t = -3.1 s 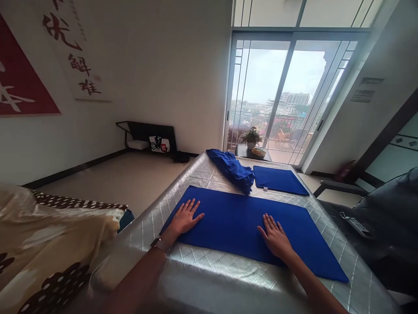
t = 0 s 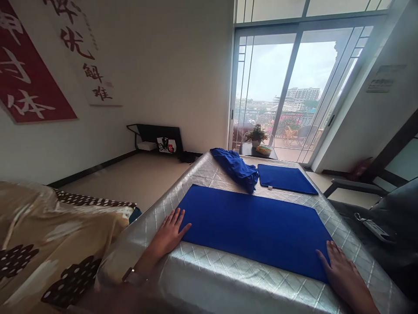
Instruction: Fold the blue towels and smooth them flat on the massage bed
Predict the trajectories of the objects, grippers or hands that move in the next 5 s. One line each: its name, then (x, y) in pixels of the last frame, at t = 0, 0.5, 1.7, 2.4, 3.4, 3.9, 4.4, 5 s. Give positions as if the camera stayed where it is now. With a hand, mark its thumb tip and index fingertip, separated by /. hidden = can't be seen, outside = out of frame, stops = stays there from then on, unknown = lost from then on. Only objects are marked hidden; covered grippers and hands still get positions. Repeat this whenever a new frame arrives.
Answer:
left hand: (189, 225)/(182, 211) (191, 226)/(183, 210) (188, 226)/(181, 211) (252, 221)/(248, 207) (198, 203)/(190, 195) (197, 204)/(191, 196) (200, 203)/(191, 195) (235, 198)/(231, 191)
right hand: (321, 261)/(320, 246) (282, 240)/(282, 227) (313, 241)/(316, 230) (312, 240)/(316, 229) (251, 210)/(253, 202) (284, 212)/(285, 204) (306, 215)/(309, 209) (306, 216)/(309, 210)

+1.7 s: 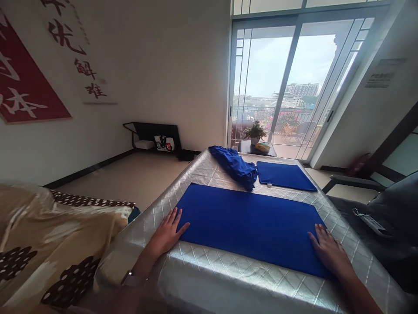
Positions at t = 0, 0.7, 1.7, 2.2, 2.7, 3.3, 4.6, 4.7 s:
left hand: (187, 225)/(180, 210) (252, 219)/(247, 205) (197, 201)/(188, 194) (196, 203)/(189, 194) (199, 201)/(190, 194) (234, 196)/(230, 189) (202, 187)/(198, 183) (201, 187)/(197, 183)
right hand: (312, 238)/(315, 227) (312, 236)/(316, 225) (250, 208)/(253, 200) (284, 209)/(285, 201) (305, 212)/(308, 206) (306, 213)/(309, 206) (249, 202)/(250, 195) (263, 204)/(264, 196)

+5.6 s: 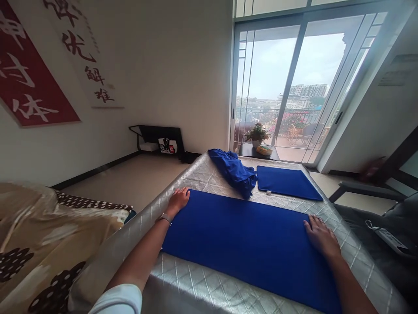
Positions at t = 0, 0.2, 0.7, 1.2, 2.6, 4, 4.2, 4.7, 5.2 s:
left hand: (189, 192)/(190, 189) (191, 192)/(192, 188) (246, 212)/(246, 204) (196, 195)/(193, 189) stops
right hand: (306, 222)/(310, 215) (306, 222)/(309, 215) (306, 223)/(309, 215) (306, 222)/(310, 215) (308, 223)/(313, 216) (306, 222)/(311, 215) (306, 222)/(312, 215) (284, 214)/(286, 208) (265, 216)/(269, 206)

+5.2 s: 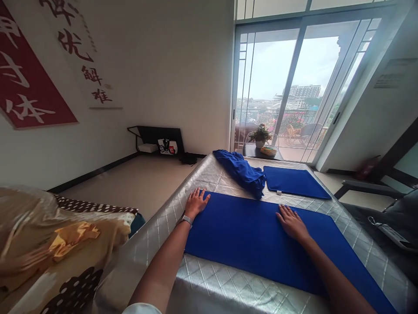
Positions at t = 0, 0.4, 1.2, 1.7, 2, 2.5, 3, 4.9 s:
right hand: (278, 215)/(280, 206) (317, 221)/(322, 214) unknown

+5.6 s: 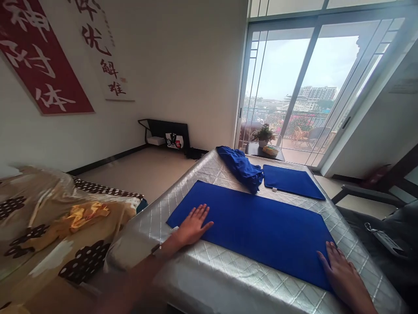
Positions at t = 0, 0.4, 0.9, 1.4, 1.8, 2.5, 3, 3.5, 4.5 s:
left hand: (212, 224)/(210, 208) (194, 220)/(189, 205) (194, 220)/(188, 204) (207, 213)/(199, 202) (242, 236)/(241, 217) (191, 219)/(186, 203) (189, 220)/(183, 205) (255, 234)/(254, 215) (196, 210)/(191, 197)
right hand: (323, 265)/(318, 251) (314, 260)/(316, 248) (248, 239)/(253, 223) (323, 272)/(320, 258) (321, 274)/(318, 260) (280, 245)/(280, 233) (268, 238)/(274, 225) (313, 261)/(315, 247) (244, 215)/(249, 206)

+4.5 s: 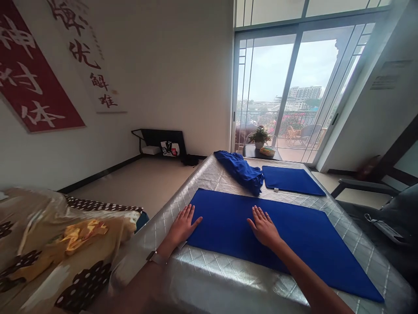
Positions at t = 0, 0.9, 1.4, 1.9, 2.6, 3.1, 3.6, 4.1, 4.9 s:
left hand: (201, 219)/(194, 206) (248, 218)/(241, 206) (213, 204)/(208, 196) (203, 200)/(197, 194) (202, 201)/(196, 194) (236, 199)/(230, 193) (222, 197)/(219, 191) (208, 193)/(203, 188) (207, 193)/(202, 188)
right hand: (249, 219)/(253, 209) (317, 231)/(325, 223) (318, 232)/(325, 224) unknown

